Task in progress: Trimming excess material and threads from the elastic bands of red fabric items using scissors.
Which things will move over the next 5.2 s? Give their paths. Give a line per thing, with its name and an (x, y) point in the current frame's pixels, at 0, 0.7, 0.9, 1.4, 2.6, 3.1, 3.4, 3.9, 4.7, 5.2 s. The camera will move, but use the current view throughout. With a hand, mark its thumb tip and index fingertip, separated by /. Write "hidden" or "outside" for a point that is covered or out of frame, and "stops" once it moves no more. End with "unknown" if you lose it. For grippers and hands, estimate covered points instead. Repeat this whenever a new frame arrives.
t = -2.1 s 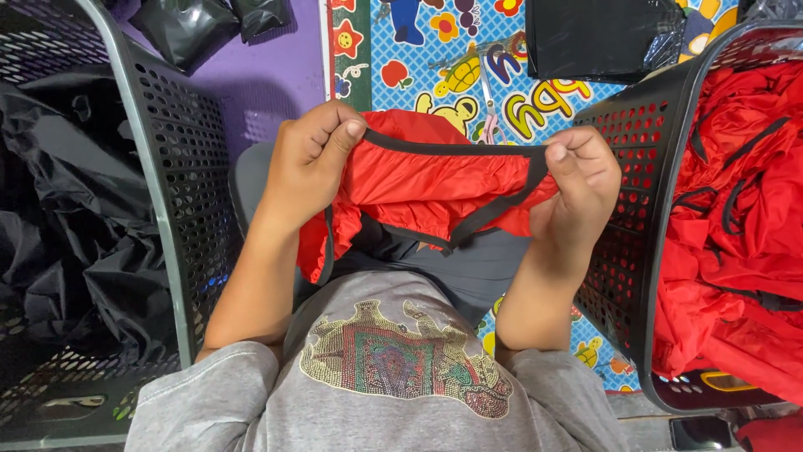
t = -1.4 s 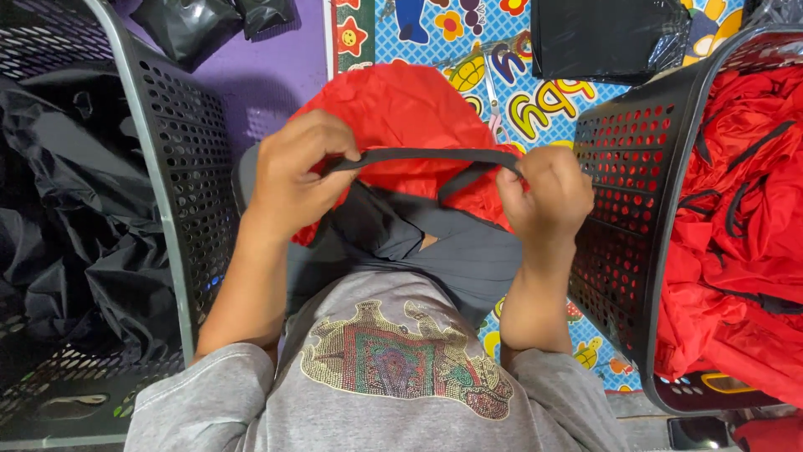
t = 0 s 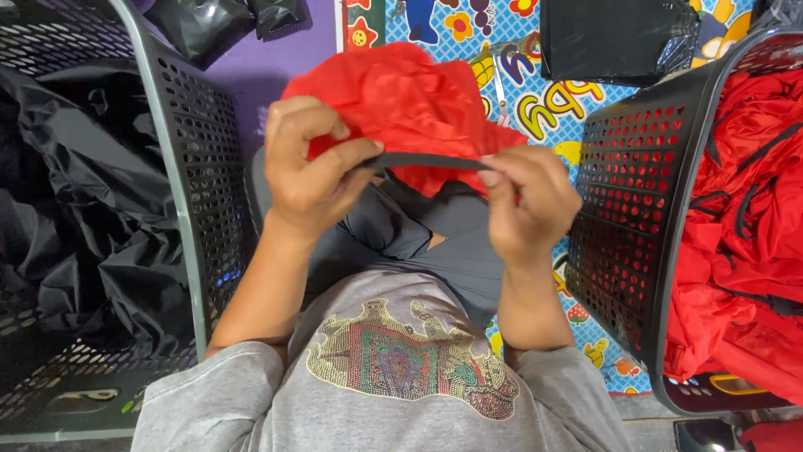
red fabric cover with black elastic band: (401, 116) (434, 153) (435, 151) (405, 115) (438, 168) (437, 168) (438, 162) (433, 155) (418, 141) (407, 120)
left hand: (376, 138)/(373, 147) (351, 153)/(362, 175) (364, 181)/(378, 178) (412, 172)/(429, 171) (356, 128)/(354, 121) (333, 142)/(331, 118) (383, 173)/(377, 126) (400, 177)/(414, 137) (393, 162)/(400, 153) (375, 130)/(366, 158)
right hand: (485, 164)/(479, 160) (571, 147)/(558, 162) (569, 141)/(555, 152) (427, 177)/(432, 160) (543, 164)/(535, 166) (548, 173)/(545, 167) (496, 168)/(496, 162) (448, 173)/(448, 170) (520, 152)/(522, 158) (503, 183)/(502, 179)

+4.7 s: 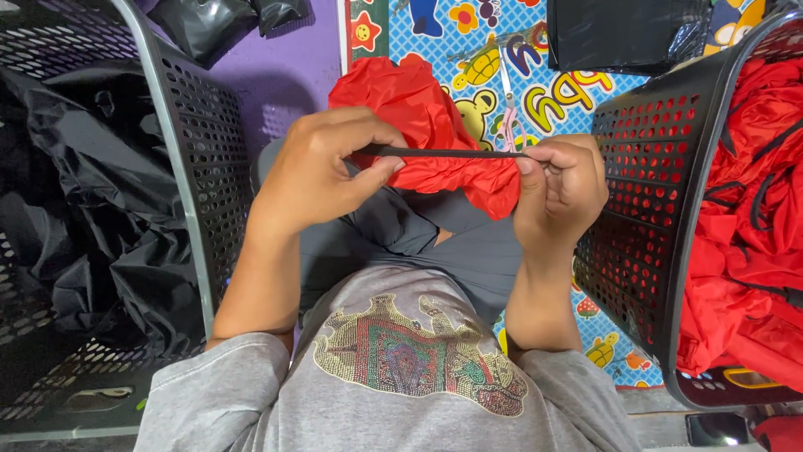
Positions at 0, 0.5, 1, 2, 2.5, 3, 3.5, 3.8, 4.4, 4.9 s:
red fabric cover with black elastic band: (420, 136) (408, 114) (414, 124) (430, 189) (445, 193) (448, 199) (455, 199) (448, 190) (435, 193) (438, 207)
left hand: (395, 158)/(402, 148) (376, 125)/(367, 154) (349, 124)/(353, 154) (443, 149)/(444, 149) (404, 161)/(412, 168) (384, 158)/(381, 176) (384, 150)/(381, 169) (403, 142)/(415, 155) (440, 172)/(437, 144) (412, 161)/(420, 160)
right hand: (526, 146)/(527, 152) (509, 178)/(507, 173) (543, 196)/(548, 199) (452, 175)/(456, 159) (511, 156)/(497, 166) (537, 156)/(521, 170) (565, 150)/(546, 164) (523, 144)/(514, 146) (458, 162)/(459, 161) (519, 143)/(514, 149)

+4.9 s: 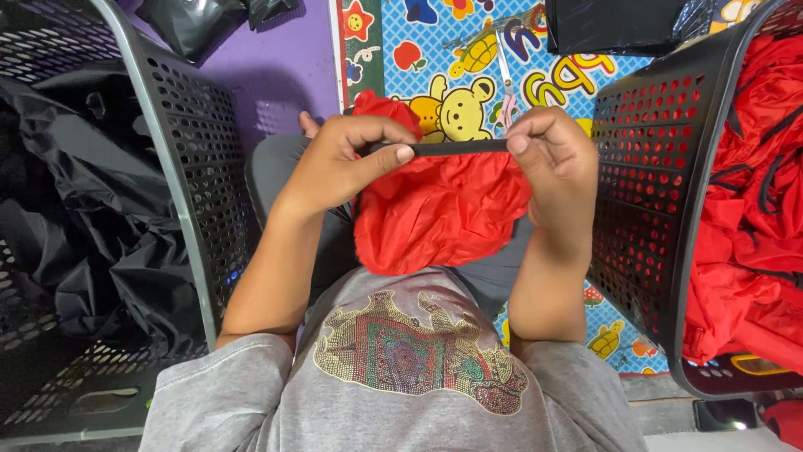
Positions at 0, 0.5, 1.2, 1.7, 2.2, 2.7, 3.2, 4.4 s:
red fabric cover with black elastic band: (433, 201) (430, 188) (431, 207) (431, 200) (421, 201) (429, 200) (446, 176) (433, 205)
left hand: (405, 154)/(413, 153) (375, 127)/(377, 152) (407, 144)/(389, 156) (416, 151)/(397, 166) (413, 149)/(393, 162) (410, 168)/(412, 167) (406, 159)/(421, 145) (436, 169)/(445, 167)
right hand: (513, 132)/(509, 139) (516, 147)/(510, 155) (483, 153)/(473, 149) (494, 135)/(475, 147) (459, 149)/(451, 148) (493, 132)/(476, 130) (467, 369)/(434, 375) (462, 170)/(470, 163)

